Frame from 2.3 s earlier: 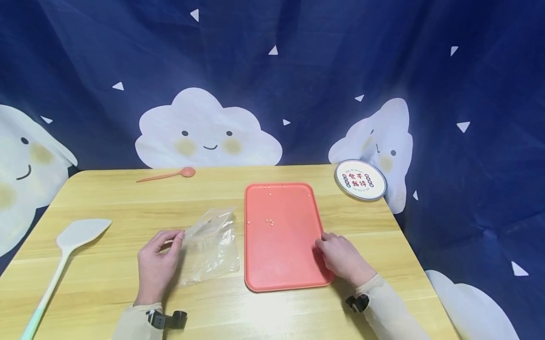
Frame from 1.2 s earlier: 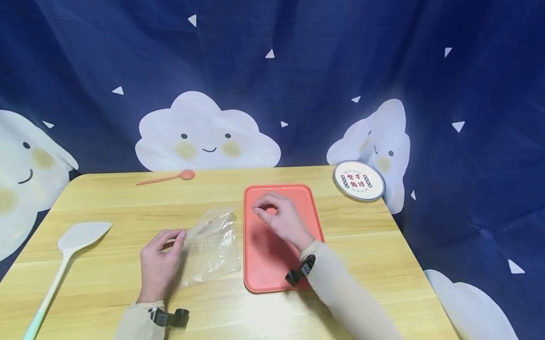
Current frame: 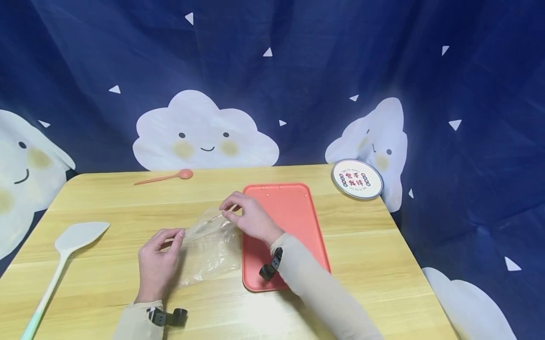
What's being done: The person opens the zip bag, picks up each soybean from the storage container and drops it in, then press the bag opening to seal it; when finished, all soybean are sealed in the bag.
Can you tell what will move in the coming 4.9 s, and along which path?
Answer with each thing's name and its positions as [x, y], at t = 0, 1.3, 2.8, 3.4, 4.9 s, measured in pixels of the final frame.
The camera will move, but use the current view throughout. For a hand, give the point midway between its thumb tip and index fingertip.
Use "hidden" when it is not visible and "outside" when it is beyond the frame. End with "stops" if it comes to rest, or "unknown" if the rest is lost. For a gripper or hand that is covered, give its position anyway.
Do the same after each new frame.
soybean: hidden [270, 224] [239, 207] [205, 222] hidden
right hand: [219, 212] [268, 224] [237, 209] [202, 223] [267, 228]

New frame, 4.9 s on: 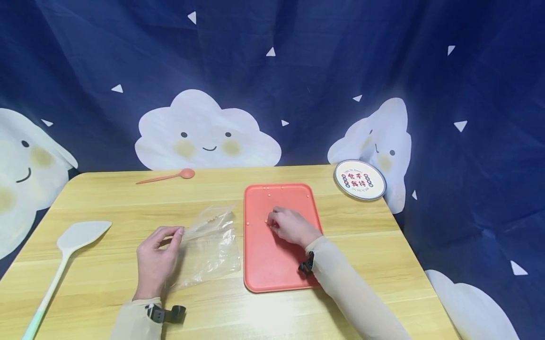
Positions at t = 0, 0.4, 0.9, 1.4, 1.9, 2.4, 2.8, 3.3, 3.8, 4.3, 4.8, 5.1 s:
soybean: [270, 225] [269, 224] [271, 222] [247, 214] [211, 218] hidden hidden hidden hidden hidden hidden hidden
soybean: [270, 221] [270, 221] [270, 221] [270, 221] [270, 221] [270, 221] [270, 221] [269, 220] [269, 220] [268, 220] [248, 208] [225, 207]
right hand: [269, 228] [269, 228] [271, 224] [244, 216] [208, 218] [210, 216] [240, 206] [266, 220] [267, 223] [267, 221] [246, 209] [223, 210]

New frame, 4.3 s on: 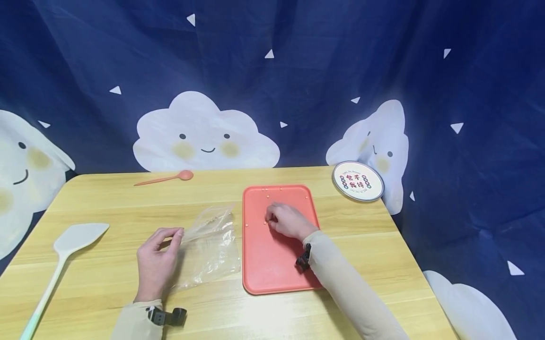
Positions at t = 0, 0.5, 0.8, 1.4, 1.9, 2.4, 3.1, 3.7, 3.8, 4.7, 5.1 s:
soybean: [267, 221] [248, 209] [224, 209] [208, 223] hidden hidden hidden hidden hidden hidden hidden
soybean: [264, 223] [264, 223] [264, 223] [264, 223] [264, 223] [264, 223] [265, 223] [264, 220] [261, 217] [211, 218] [210, 220]
right hand: [266, 223] [245, 210] [222, 211] [204, 222] [238, 207] [261, 223] [263, 225] [261, 220] [258, 218] [207, 218] [207, 220]

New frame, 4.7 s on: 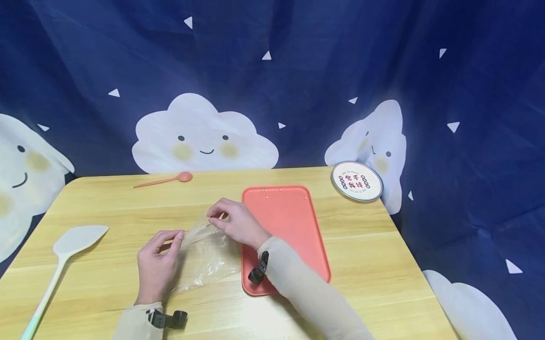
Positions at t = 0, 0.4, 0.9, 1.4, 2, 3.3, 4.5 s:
soybean: [246, 226] [246, 226] [246, 226] [246, 225] [245, 224] [211, 222] hidden
right hand: [206, 219] [206, 221] [234, 217] [245, 228] [245, 228] [207, 221] [265, 201]

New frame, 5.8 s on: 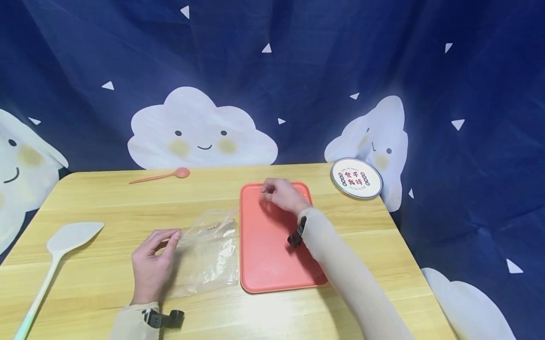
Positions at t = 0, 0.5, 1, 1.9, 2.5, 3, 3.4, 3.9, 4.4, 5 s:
soybean: [262, 192] [225, 209] [208, 224] hidden hidden hidden hidden hidden hidden hidden
soybean: [304, 194] [304, 194] [304, 194] [304, 193] [304, 193] [303, 192] [302, 190] [294, 191] [253, 200] [209, 226]
right hand: [260, 195] [222, 209] [205, 224] [269, 193] [303, 194] [300, 194] [301, 193] [292, 192] [250, 203] [206, 226]

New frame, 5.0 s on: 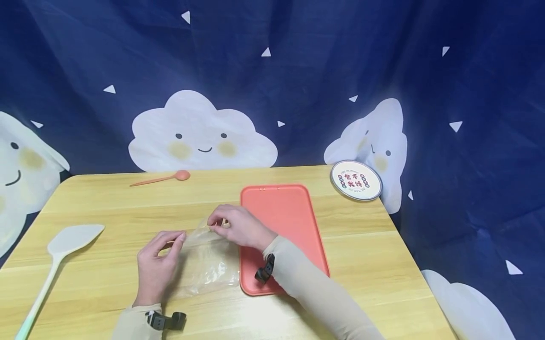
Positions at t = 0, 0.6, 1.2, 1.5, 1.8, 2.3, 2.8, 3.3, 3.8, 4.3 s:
soybean: [278, 189] [278, 189] [278, 189] [280, 189] [279, 189] [280, 188] [269, 189] [241, 207] [218, 223] hidden
right hand: [206, 228] [233, 204] [277, 189] [279, 190] [278, 191] [278, 191] [267, 191] [238, 209] [215, 224] [220, 217]

